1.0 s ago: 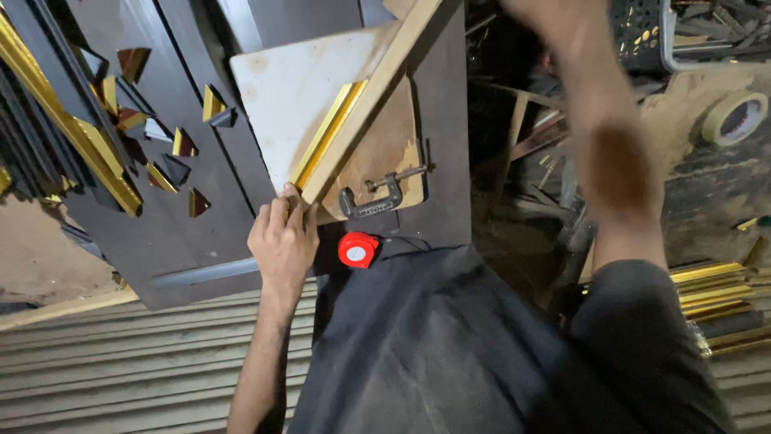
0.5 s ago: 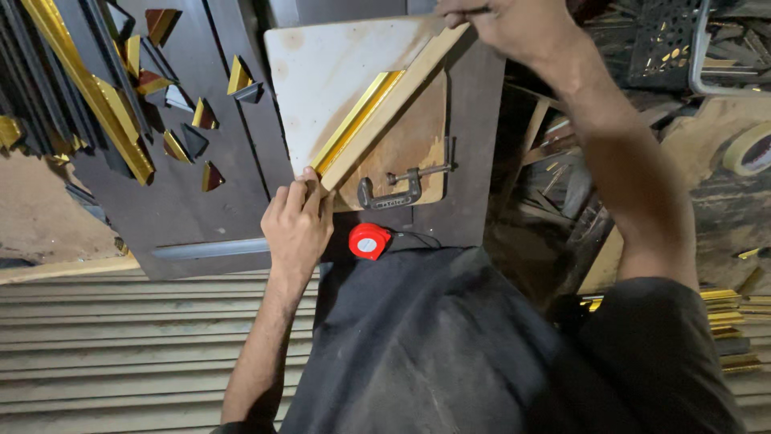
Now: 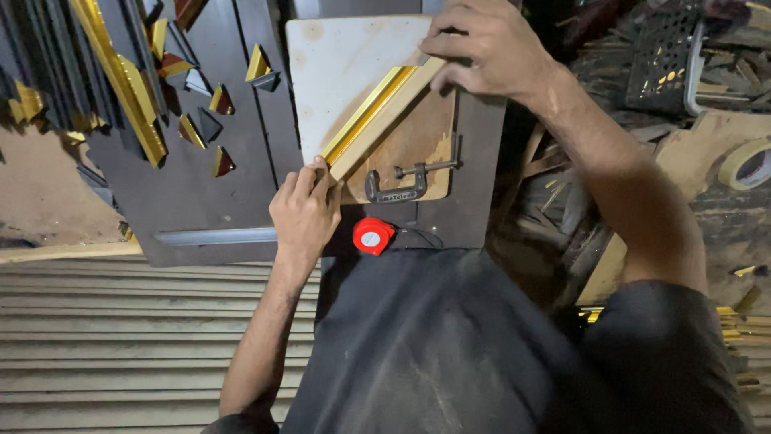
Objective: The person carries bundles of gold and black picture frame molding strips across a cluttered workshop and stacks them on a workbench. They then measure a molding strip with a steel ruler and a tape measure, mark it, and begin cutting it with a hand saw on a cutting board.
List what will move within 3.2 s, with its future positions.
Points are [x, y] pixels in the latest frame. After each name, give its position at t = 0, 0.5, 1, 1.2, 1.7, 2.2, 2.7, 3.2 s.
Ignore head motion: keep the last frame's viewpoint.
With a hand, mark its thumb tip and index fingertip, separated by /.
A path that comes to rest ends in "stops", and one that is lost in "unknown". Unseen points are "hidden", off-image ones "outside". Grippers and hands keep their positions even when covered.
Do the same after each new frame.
metal C-clamp: [407, 187] [407, 187] [407, 187] [407, 187] [407, 187] [416, 188] [500, 64] [460, 56]
long wooden strip: [392, 111] [397, 89] [391, 92] [401, 72] [423, 45] [426, 52] [438, 46] [429, 53]
gold frame molding strip: [361, 121] [358, 113] [336, 132] [314, 168] [321, 144] [322, 150] stops
left hand: [336, 183]/[321, 158] [342, 151]/[320, 130] [320, 157]/[307, 143] [383, 104]/[375, 76] [419, 65]/[423, 22] [427, 65]/[423, 21] [430, 69]/[427, 24] [431, 69]/[429, 5]
right hand: [448, 67]/[434, 50] [444, 39]/[438, 30] [440, 34]/[432, 27] [443, 31]/[432, 21] [442, 19]/outside [403, 208]/[404, 182] [496, 79]/[504, 74] [453, 64]/[462, 45]

